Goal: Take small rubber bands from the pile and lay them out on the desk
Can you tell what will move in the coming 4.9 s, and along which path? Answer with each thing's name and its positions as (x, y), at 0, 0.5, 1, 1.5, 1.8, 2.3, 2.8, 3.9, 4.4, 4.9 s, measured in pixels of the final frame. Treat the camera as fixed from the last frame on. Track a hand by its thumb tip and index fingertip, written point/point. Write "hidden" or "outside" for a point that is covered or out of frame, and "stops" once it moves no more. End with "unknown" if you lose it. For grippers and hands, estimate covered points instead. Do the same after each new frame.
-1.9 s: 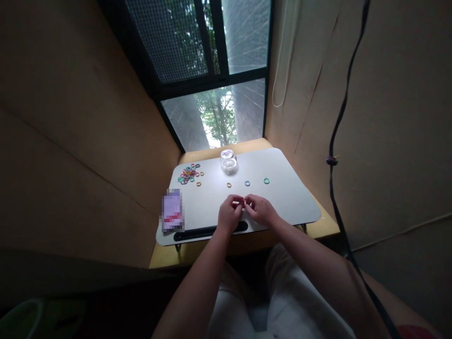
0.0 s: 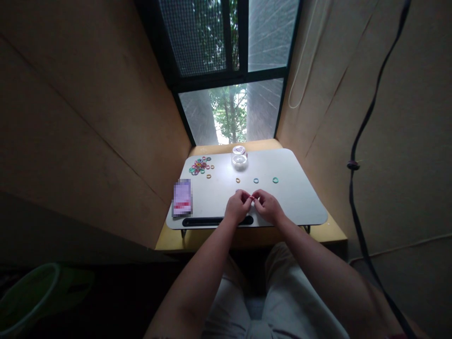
left hand: (251, 198)/(249, 199) (251, 198)/(250, 198) (251, 198)/(250, 199) (249, 196)/(249, 196) (246, 198)/(246, 190) (249, 208)/(242, 193) (244, 197)/(243, 188) (249, 199)/(249, 201) stops

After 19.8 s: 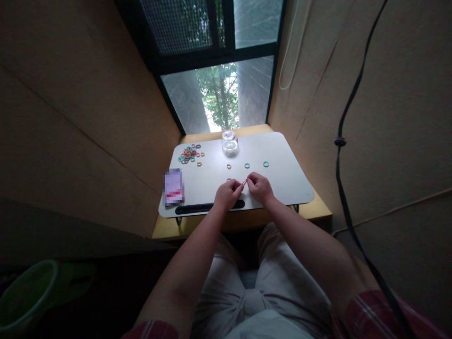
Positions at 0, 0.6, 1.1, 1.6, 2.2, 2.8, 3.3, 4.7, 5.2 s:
left hand: (242, 186)/(241, 190) (242, 187)/(241, 191) (242, 186)/(241, 188) (240, 186)/(239, 187) (236, 184)/(237, 185) (238, 184)/(237, 187) (239, 184)/(238, 186) (238, 185)/(238, 186) (243, 188)/(248, 180)

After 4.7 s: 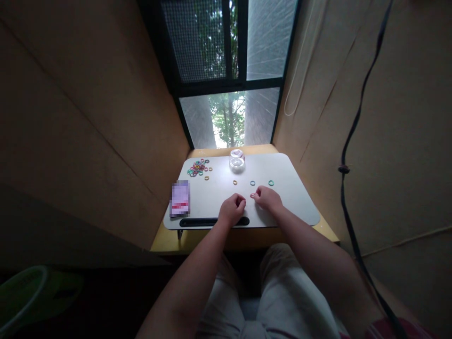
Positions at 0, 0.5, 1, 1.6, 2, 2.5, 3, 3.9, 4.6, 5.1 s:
left hand: (244, 201)/(244, 203) (249, 205)/(254, 197) (252, 207)/(257, 197) (252, 207)/(257, 198) (254, 210)/(257, 198) (257, 211)/(259, 196) (252, 209)/(254, 199) (214, 183)/(213, 174) (211, 164)/(210, 166) (215, 164)/(213, 161)
right hand: (253, 195)/(256, 196) (256, 194)/(257, 195) (255, 195)/(254, 196) (255, 195)/(254, 197) (267, 189)/(263, 188) (269, 189)/(265, 188) (267, 191)/(263, 191) (264, 194)/(259, 194) stops

